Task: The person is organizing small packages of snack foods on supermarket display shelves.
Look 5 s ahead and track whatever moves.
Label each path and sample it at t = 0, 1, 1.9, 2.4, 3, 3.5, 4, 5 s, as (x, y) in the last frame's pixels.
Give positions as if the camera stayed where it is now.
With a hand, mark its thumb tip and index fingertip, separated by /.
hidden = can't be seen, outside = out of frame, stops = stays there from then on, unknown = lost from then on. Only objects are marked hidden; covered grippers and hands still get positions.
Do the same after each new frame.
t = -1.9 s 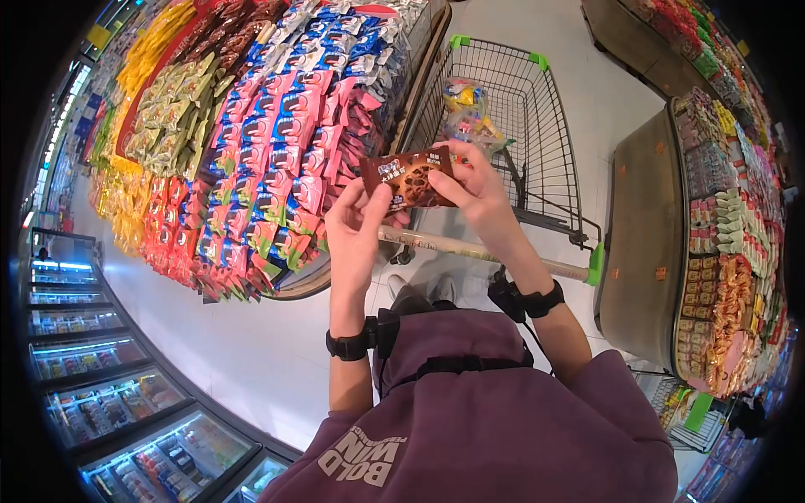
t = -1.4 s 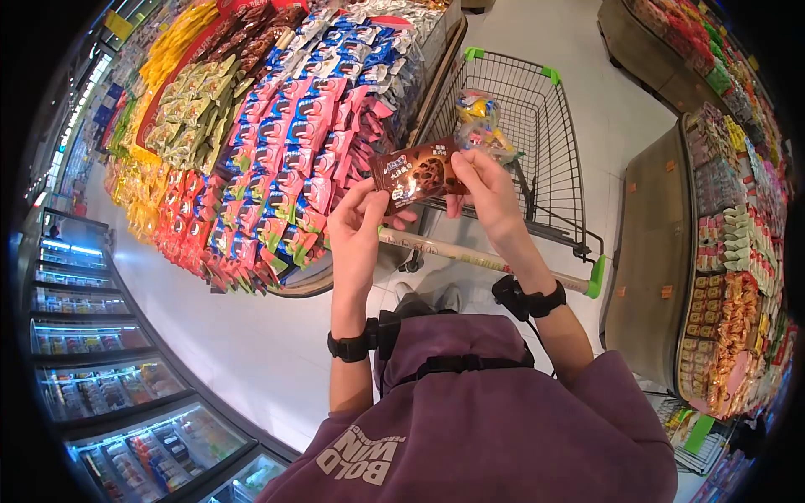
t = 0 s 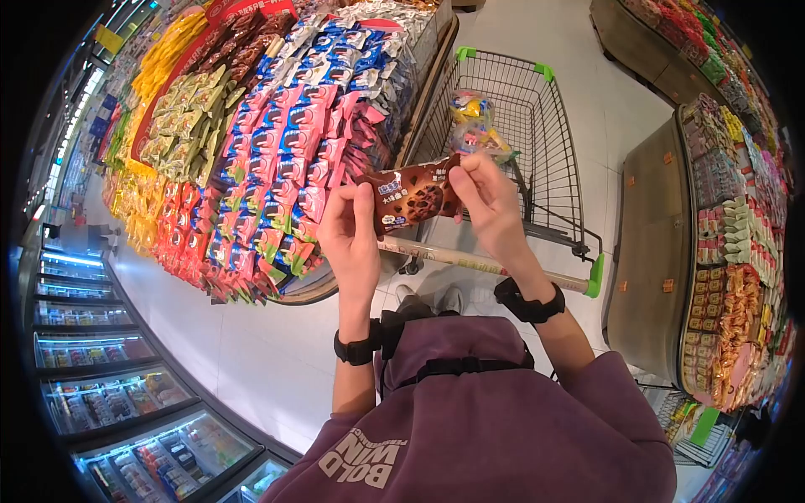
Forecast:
brown chocolate cookie packet: (413, 196) (416, 199) (416, 183) (355, 232) (224, 286) (196, 318) (185, 328) (225, 289)
left hand: (362, 190)/(372, 199) (374, 193)/(359, 176) (370, 195)/(375, 207) (316, 231)/(331, 249) (204, 294)/(217, 306) (183, 321)/(194, 332) (170, 337)/(182, 345) (229, 295)/(219, 279)
right hand: (450, 171)/(451, 185) (456, 181)/(464, 156) (447, 185)/(449, 186) (387, 215)/(389, 225) (227, 259)/(241, 274) (199, 297)/(208, 304) (189, 307)/(200, 312) (229, 311)/(220, 279)

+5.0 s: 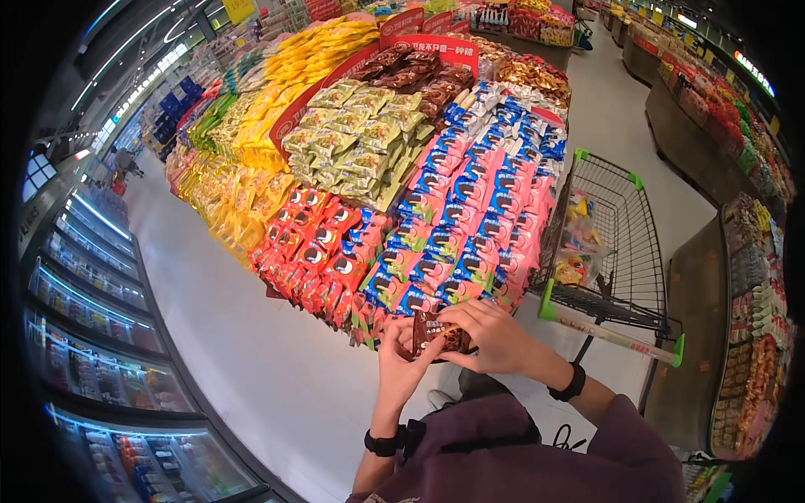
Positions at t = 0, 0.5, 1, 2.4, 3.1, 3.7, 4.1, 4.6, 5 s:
brown chocolate cookie packet: (440, 333) (480, 278) (476, 240) (436, 82) (449, 83) (452, 82) (452, 84) (445, 83) (442, 85)
left hand: (439, 342)/(423, 321) (496, 283)/(471, 256) (488, 241)/(467, 219) (457, 104)/(446, 90) (441, 90)/(440, 73) (447, 81)/(443, 74) (444, 85)/(443, 73) (444, 91)/(435, 75) (446, 92)/(436, 77)
right hand: (445, 359)/(446, 321) (504, 286)/(496, 251) (503, 243)/(491, 208) (437, 84)/(443, 75) (457, 88)/(452, 80) (458, 80)/(463, 80) (457, 83)/(465, 79) (448, 81)/(442, 75) (449, 80)/(446, 72)

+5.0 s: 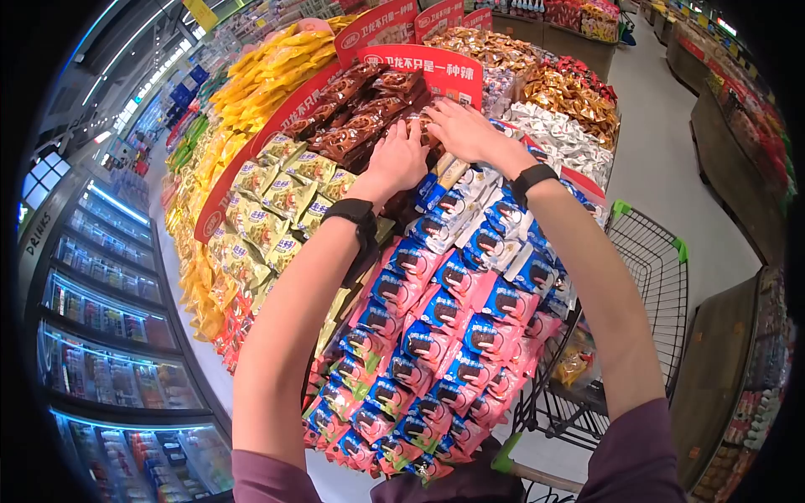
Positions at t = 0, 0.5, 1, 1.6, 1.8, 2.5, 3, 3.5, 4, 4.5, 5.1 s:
brown chocolate cookie packet: (423, 133) (402, 153) (402, 153) (402, 153) hidden hidden hidden hidden hidden hidden hidden
yellow cracker packet: (572, 366) (572, 366) (572, 366) (572, 366) (572, 366) (572, 366) (572, 366) (564, 365) (584, 367) (616, 414) (587, 462)
left hand: (425, 150)/(412, 120) (361, 212)/(362, 168) (306, 473)/(307, 450) outside outside outside (586, 423)/(588, 411) (609, 374)/(606, 373) (614, 375)/(612, 375) (608, 422)/(597, 395) (582, 471)/(583, 449)
right hand: (430, 128)/(431, 109) (446, 199)/(436, 160) (505, 421)/(498, 380) (513, 492)/(528, 473) (520, 495)/(535, 479) (567, 482)/(569, 472) (603, 379)/(602, 372) (570, 365)/(573, 369) (594, 364)/(597, 370) (629, 427)/(622, 426) (603, 451)/(597, 437)

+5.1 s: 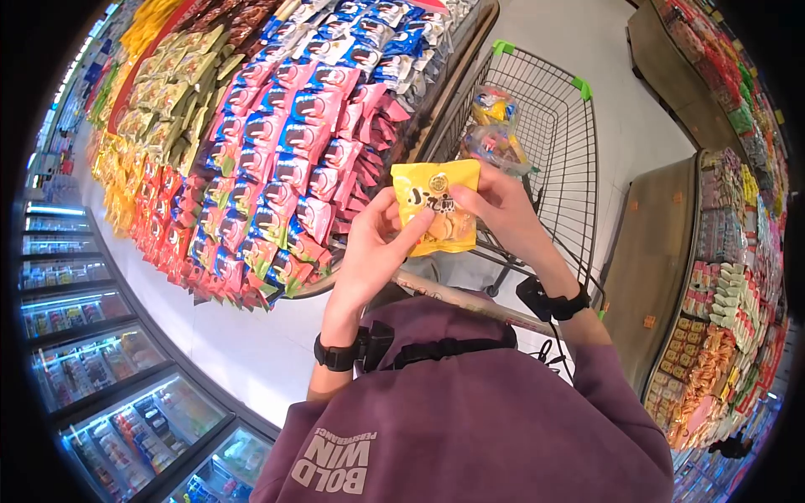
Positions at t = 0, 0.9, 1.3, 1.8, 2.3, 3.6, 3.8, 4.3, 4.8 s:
yellow cracker packet: (436, 206) (423, 206) (458, 199) (467, 197) (419, 205) (428, 213) (431, 216) (430, 219) (390, 242)
left hand: (430, 216)/(427, 192) (414, 227)/(403, 197) (452, 247)/(461, 212) (457, 242)/(459, 205) (418, 207)/(409, 183) (424, 225)/(414, 200) (416, 219)/(412, 200) (430, 242)/(423, 218) (392, 259)/(385, 245)
right hand: (454, 190)/(447, 182) (442, 200)/(438, 180) (456, 208)/(430, 188) (465, 206)/(442, 188) (437, 200)/(450, 164) (445, 221)/(451, 189) (451, 218)/(455, 186) (446, 226)/(454, 187) (407, 259)/(406, 227)

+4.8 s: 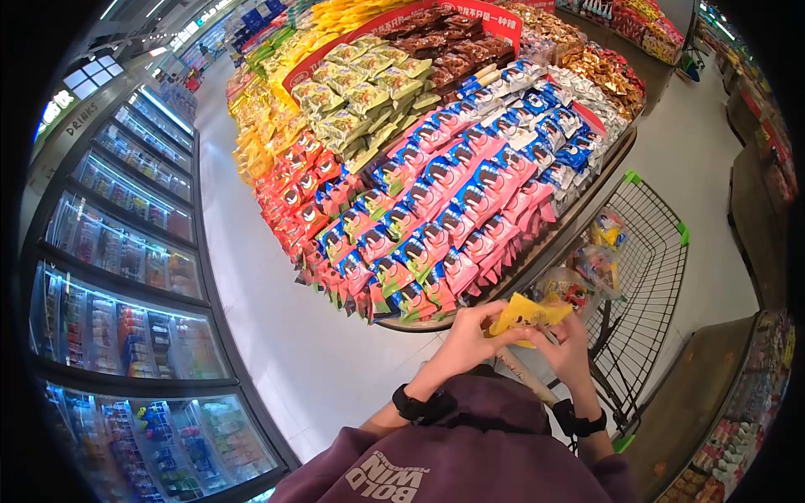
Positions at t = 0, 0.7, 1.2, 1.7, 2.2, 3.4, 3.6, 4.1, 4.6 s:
yellow cracker packet: (526, 318) (328, 322) (275, 332) (274, 335) (284, 344) (246, 313) (233, 306) (225, 274) (235, 212)
wire shopping cart with green corners: (616, 289) (616, 289) (617, 300) (593, 314) (557, 342) (493, 372) (485, 375) (475, 376) (475, 376)
left hand: (518, 331)/(516, 318) (323, 333)/(330, 323) (270, 339)/(278, 330) (269, 342)/(277, 335) (278, 350)/(287, 346) (241, 318)/(249, 313) (227, 309)/(234, 308) (215, 277)/(223, 274) (226, 213)/(232, 212)
right hand: (529, 335)/(539, 311) (402, 317)/(405, 310) (509, 360)/(525, 362) (476, 379)/(492, 383) (413, 415)/(430, 413) (346, 420)/(359, 416) (348, 416)/(358, 418) (229, 280)/(236, 271) (234, 212)/(244, 203)

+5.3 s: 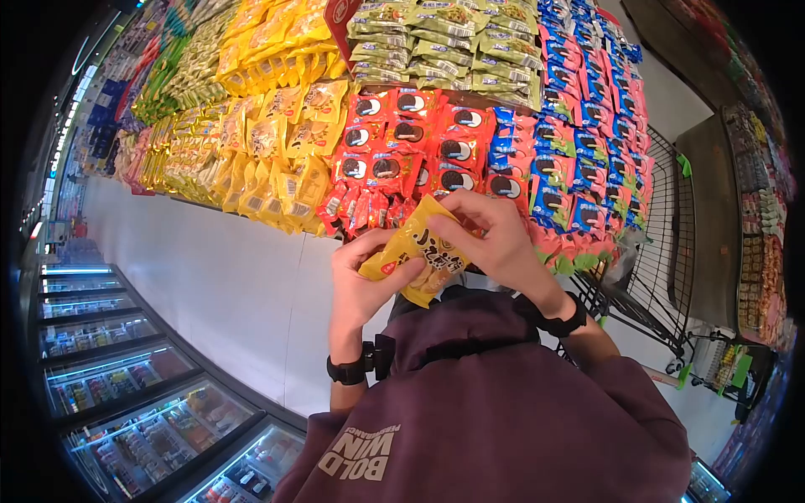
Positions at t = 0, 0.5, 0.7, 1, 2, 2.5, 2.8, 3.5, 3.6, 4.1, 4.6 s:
yellow cracker packet: (419, 251) (423, 239) (431, 232) (444, 220) (433, 195) (429, 230) (427, 225) (418, 223) (399, 205) (431, 201) (420, 206)
left hand: (414, 262)/(404, 233) (373, 229)/(375, 232) (377, 225)/(385, 234) (399, 224)/(415, 238) (382, 219)/(390, 218) (426, 240)/(415, 219) (421, 235)/(412, 216) (418, 241)/(403, 214) (413, 231)/(391, 207) (411, 228)/(393, 208) (424, 230)/(396, 196)
right hand: (435, 226)/(438, 217) (455, 193)/(456, 205) (466, 182)/(468, 196) (484, 176)/(482, 185) (474, 193)/(476, 202) (463, 197)/(465, 192) (439, 237)/(434, 203) (440, 225)/(446, 187) (438, 236)/(445, 187) (435, 237)/(432, 198) (447, 219)/(442, 189)

